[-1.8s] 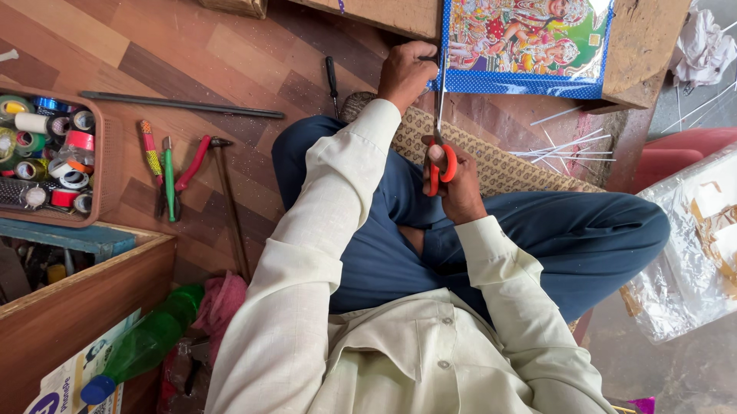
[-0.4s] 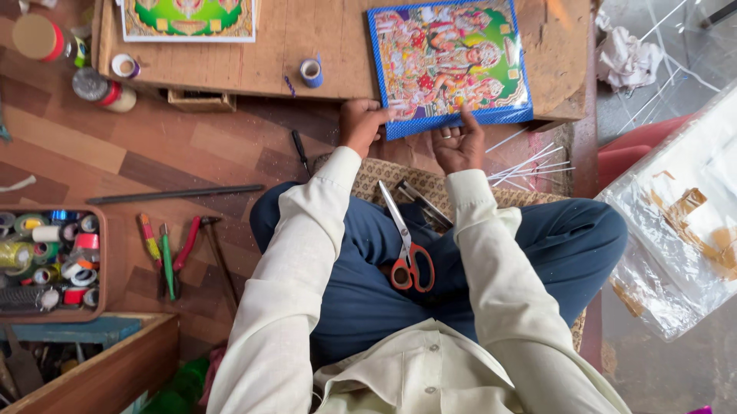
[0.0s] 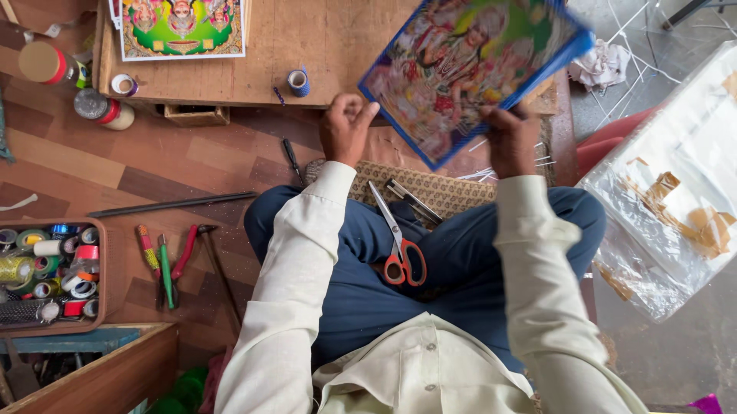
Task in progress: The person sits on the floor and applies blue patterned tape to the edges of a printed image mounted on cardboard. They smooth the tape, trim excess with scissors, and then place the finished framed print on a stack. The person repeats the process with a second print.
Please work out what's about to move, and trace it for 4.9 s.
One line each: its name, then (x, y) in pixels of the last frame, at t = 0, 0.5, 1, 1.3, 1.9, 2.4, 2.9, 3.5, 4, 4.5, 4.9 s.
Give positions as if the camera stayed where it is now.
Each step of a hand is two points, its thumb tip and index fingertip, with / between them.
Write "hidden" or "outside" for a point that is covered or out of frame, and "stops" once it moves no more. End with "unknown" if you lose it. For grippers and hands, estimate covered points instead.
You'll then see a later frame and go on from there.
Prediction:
blue-bordered mounted deity print: (472, 69) (430, 124) (424, 134) (437, 136) (434, 136) (437, 136) (420, 131) stops
left hand: (382, 103)/(365, 105) (395, 135)/(388, 135) (417, 121)/(414, 113) (425, 117)/(414, 111) (423, 113)/(407, 116) (427, 110)/(409, 109) unknown
right hand: (488, 105)/(491, 89) (444, 109)/(437, 103) (433, 136)/(441, 113) (489, 142)/(491, 126) (500, 117)/(500, 128) (485, 131)/(503, 112) (430, 148)/(433, 121) stops

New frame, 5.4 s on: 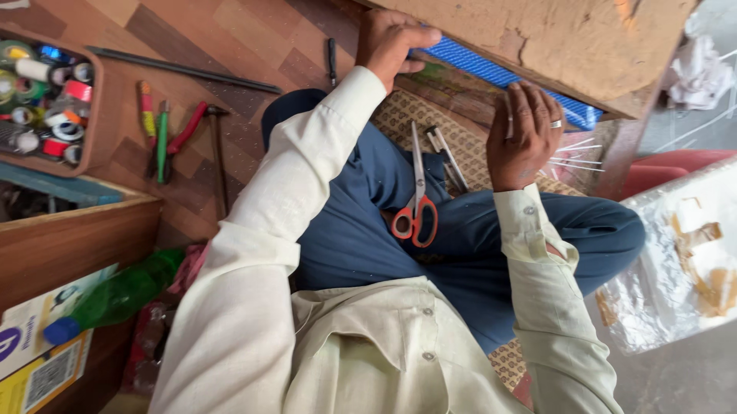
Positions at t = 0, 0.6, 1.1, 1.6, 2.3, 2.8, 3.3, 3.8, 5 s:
blue-bordered mounted deity print: (489, 83) (480, 90) (479, 89) (488, 94) (503, 91) (500, 93) (492, 95) (506, 96) (472, 75)
left hand: (432, 33)/(426, 38) (442, 30)/(429, 37) (440, 23)/(431, 26) (457, 68)/(459, 62) (449, 48)/(463, 36) (447, 59)/(464, 29) (537, 85)/(519, 53) (531, 71)/(528, 60) (557, 100)/(557, 95)
right hand: (502, 98)/(513, 85) (460, 49)/(473, 50) (469, 44)/(479, 60) (481, 54)/(481, 63) (602, 94)/(589, 110) (587, 98)/(582, 101) (583, 101)/(577, 105) (578, 99)/(570, 101) (583, 110)/(576, 96)

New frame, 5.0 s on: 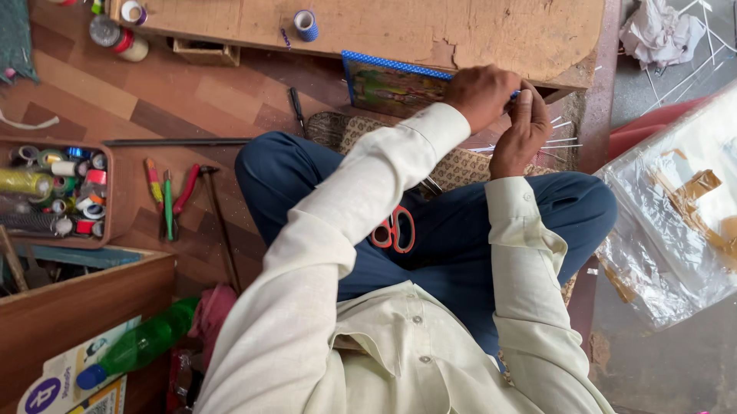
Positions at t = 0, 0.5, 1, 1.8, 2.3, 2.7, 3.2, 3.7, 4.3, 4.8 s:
blue-bordered mounted deity print: (420, 87) (431, 91) (468, 101) (490, 84) (495, 87) (542, 101) (473, 181) (462, 121) (487, 97) (490, 99)
left hand: (505, 90)/(505, 86) (367, 60)/(352, 50) (342, 65)/(331, 57) (339, 91)/(368, 73) (334, 101)/(373, 88) (353, 104)/(392, 100) (340, 65)/(384, 70) (359, 65)/(380, 57) (353, 61)/(372, 50) (364, 64)/(364, 57)
right hand: (527, 93)/(520, 82) (533, 89)/(522, 87) (589, 197)/(567, 157) (570, 175)/(543, 148) (574, 179)/(546, 149) (588, 199)/(572, 176) (594, 174)/(611, 159) (576, 124)/(538, 118) (565, 132)/(549, 139) (576, 134)/(551, 122)

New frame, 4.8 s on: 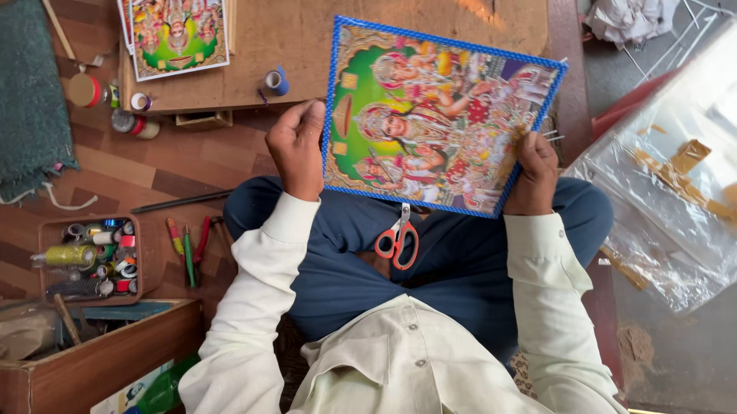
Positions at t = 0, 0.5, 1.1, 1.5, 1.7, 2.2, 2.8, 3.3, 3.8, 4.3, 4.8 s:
blue-bordered mounted deity print: (438, 117) (436, 122) (452, 95) (460, 82) (486, 41) outside outside outside outside stops
left hand: (322, 108)/(324, 101) (338, 115)/(344, 116) (300, 111)/(356, 96) (467, 157)/(464, 138) (433, 139)/(437, 113) (394, 78)/(346, 15) outside outside outside outside outside
right hand: (530, 132)/(508, 125) (522, 138)/(505, 123) (545, 129)/(523, 109) (535, 130)/(518, 112) (540, 144)/(520, 125) (539, 57)/(541, 24) outside outside outside (428, 123)/(434, 107) (431, 108)/(437, 97)

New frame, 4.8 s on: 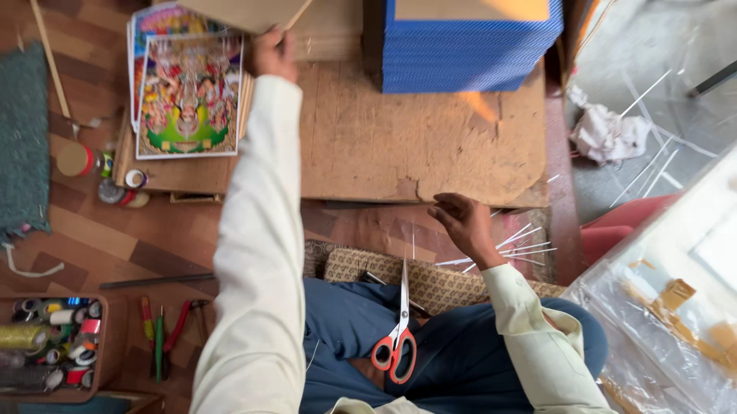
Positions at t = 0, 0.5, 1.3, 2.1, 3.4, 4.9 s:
orange-handled scissors: (402, 327) (402, 327) (402, 327) (402, 327) (408, 334) (437, 319)
plain cardboard sheet: (248, 12) (319, 164) (398, 182) (439, 230) stops
white-bordered deity print: (190, 95) (190, 95) (190, 95) (193, 129) (386, 197) (390, 218)
left hand: (271, 21)/(264, 17) (213, 186)/(214, 171) (367, 210)/(367, 207) (223, 137)/(228, 135) (410, 250)/(412, 247) (427, 253)/(430, 248)
right hand: (432, 210)/(438, 198) (468, 193)/(427, 188) (417, 221)/(402, 220) (412, 243)/(411, 241) (393, 353)/(411, 321) (429, 331)/(423, 320)

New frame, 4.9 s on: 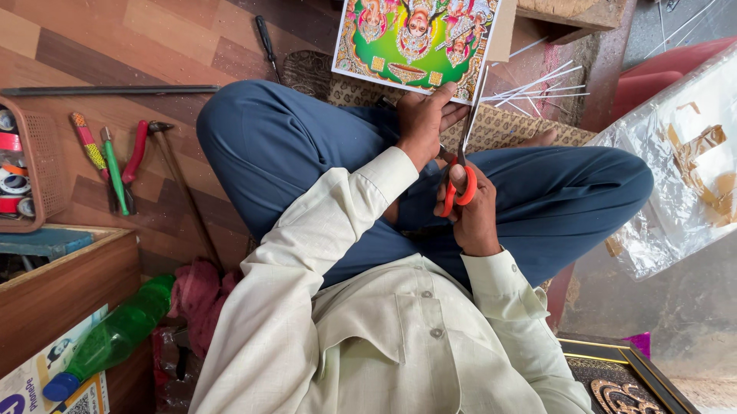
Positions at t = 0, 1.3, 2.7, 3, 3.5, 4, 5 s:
orange-handled scissors: (462, 156) (462, 156) (490, 129) (489, 129) (502, 117) (501, 117) (540, 77)
white-bordered deity print: (417, 29) (426, 28) (458, 23) (458, 22) (465, 24) (469, 22) (474, 29)
left hand: (450, 86)/(452, 82) (455, 92)/(456, 85) (470, 105)/(471, 90) (469, 104)/(471, 91) (473, 111)/(472, 100) (472, 112)/(471, 100) (476, 119)/(475, 113)
right hand: (457, 166)/(441, 159) (451, 165)/(443, 159) (488, 128)/(470, 139) (483, 130)/(471, 145) (506, 111)/(488, 126) (503, 109)/(488, 122) (538, 74)/(525, 94)

